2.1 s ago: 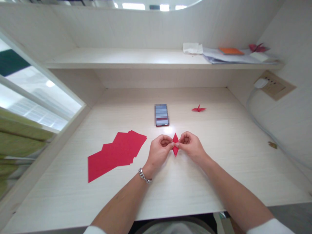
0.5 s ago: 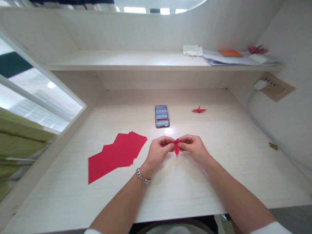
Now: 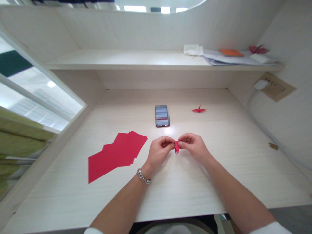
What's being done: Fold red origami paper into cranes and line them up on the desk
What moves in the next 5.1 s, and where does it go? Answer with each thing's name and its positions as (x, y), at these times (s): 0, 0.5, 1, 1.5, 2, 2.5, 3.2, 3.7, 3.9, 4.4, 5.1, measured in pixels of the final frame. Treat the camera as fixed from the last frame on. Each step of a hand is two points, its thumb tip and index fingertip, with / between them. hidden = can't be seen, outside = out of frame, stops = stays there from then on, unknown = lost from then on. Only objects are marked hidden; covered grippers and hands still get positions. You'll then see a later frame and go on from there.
red origami paper crane: (176, 146) (177, 147) (178, 149) (177, 143) (177, 142) (176, 142) (174, 144) (175, 138) (175, 138) (175, 138) (176, 142)
left hand: (176, 144)/(176, 143) (177, 144)/(177, 143) (178, 146)/(178, 145) (181, 147)/(179, 145) (178, 145)/(178, 146) (177, 144)/(177, 146) (172, 142)/(173, 142) (176, 142)/(175, 140) (176, 142)/(175, 140) (174, 141)/(174, 139) (177, 142)/(176, 140)

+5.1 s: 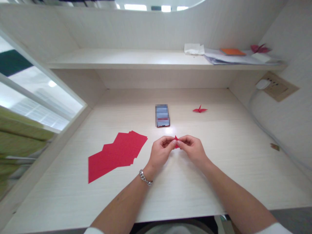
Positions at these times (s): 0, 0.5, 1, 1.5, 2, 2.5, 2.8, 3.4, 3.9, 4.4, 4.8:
left hand: (177, 142)/(177, 140) (177, 142)/(177, 143) (180, 145)/(180, 145) (180, 146)/(178, 145) (178, 142)/(176, 142) (173, 140)/(172, 144) (177, 142)/(177, 140) (177, 143)/(180, 141) (179, 144)/(181, 145) stops
right hand: (177, 143)/(177, 143) (177, 145)/(178, 145) (178, 141)/(180, 142) (178, 141)/(178, 143) (176, 147)/(177, 148) (174, 150)/(175, 152) (177, 144)/(178, 147) (180, 142)/(179, 139) (180, 144)/(177, 138) (181, 143)/(179, 142) (182, 144)/(179, 145)

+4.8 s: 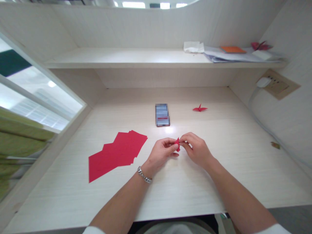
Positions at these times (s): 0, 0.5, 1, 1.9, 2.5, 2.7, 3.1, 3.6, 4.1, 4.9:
left hand: (180, 146)/(180, 145) (179, 144)/(178, 141) (178, 144)/(177, 141) (178, 143)/(177, 141) (178, 144)/(177, 141) (178, 143)/(177, 141) (178, 143)/(178, 141) (177, 141)/(176, 143) (177, 140)/(177, 139) (178, 141)/(175, 139)

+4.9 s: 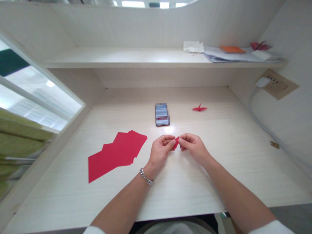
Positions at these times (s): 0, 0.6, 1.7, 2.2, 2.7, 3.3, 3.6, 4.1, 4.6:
left hand: (177, 141)/(175, 138) (179, 142)/(177, 144) (177, 141)/(177, 141) (177, 144)/(177, 142) (176, 142)/(176, 143) (177, 143)/(177, 145) (177, 143)/(176, 145) (176, 140)/(176, 147) (177, 140)/(177, 149)

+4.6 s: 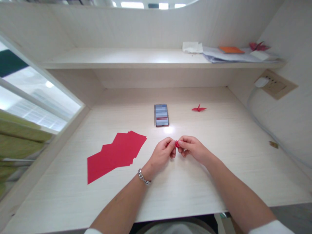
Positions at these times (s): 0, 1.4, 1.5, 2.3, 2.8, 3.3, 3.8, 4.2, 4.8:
left hand: (177, 141)/(176, 149) (172, 138)/(175, 145) (173, 138)/(175, 144) (173, 139)/(172, 144) (174, 138)/(174, 144) (176, 140)/(175, 147) (172, 139)/(173, 147) (168, 137)/(174, 146) (164, 136)/(173, 147)
right hand: (178, 143)/(180, 148) (180, 138)/(178, 144) (180, 139)/(179, 144) (183, 137)/(182, 143) (187, 130)/(186, 142) (179, 139)/(182, 144) (182, 137)/(183, 143) stops

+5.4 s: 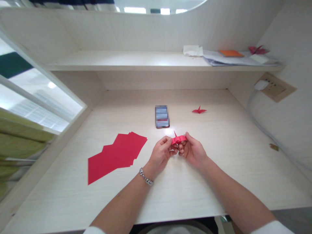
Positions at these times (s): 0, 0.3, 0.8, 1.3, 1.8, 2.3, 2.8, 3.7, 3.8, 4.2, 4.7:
red origami paper crane: (177, 139) (177, 139) (175, 136) (177, 137) (175, 138) (175, 139) (174, 140) (205, 120) (205, 119) stops
left hand: (173, 139)/(173, 145) (171, 138)/(171, 145) (172, 137)/(172, 140) (175, 140)/(175, 143) (177, 142)/(174, 138) (177, 142)/(174, 138) (175, 140)/(174, 136) (182, 151)/(182, 150) stops
right hand: (185, 133)/(182, 143) (186, 133)/(187, 143) (183, 138)/(185, 139) (180, 140)/(178, 140) (180, 141)/(178, 143) (179, 141)/(178, 141) (178, 142)/(176, 142) (208, 122)/(206, 123) (208, 121)/(205, 122) (205, 121)/(203, 122) (205, 122)/(203, 122)

